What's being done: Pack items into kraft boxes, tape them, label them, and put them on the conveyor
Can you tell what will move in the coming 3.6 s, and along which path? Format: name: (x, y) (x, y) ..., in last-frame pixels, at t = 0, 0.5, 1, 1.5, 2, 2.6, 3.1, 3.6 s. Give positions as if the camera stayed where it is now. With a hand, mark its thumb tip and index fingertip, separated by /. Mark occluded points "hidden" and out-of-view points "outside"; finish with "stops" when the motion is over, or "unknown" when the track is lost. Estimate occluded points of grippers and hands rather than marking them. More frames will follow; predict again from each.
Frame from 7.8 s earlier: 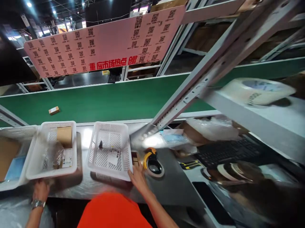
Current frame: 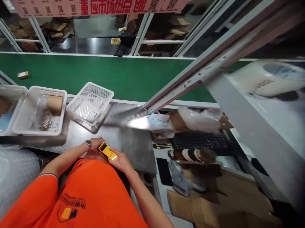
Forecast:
yellow tape dispenser: (108, 153) (121, 165) (127, 160) (107, 146) (103, 146) (118, 144) (131, 134) (131, 134)
small kraft box: (102, 151) (99, 147) (97, 143) (95, 140) (96, 144) (100, 143) (101, 139) (100, 138)
right hand: (109, 159)/(108, 149) (126, 175)/(121, 162) (131, 172)/(126, 157) (111, 155)/(106, 144) (106, 152)/(103, 142) (117, 147)/(118, 140) (108, 141)/(111, 133) (104, 141)/(107, 136)

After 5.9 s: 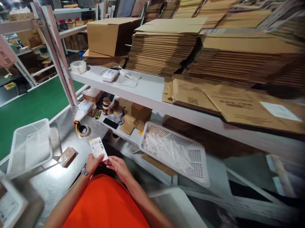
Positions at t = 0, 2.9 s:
white shipping label: (98, 149) (65, 163)
left hand: (105, 154)/(104, 156) (62, 171)/(62, 173)
right hand: (108, 156)/(106, 159) (72, 165)/(74, 165)

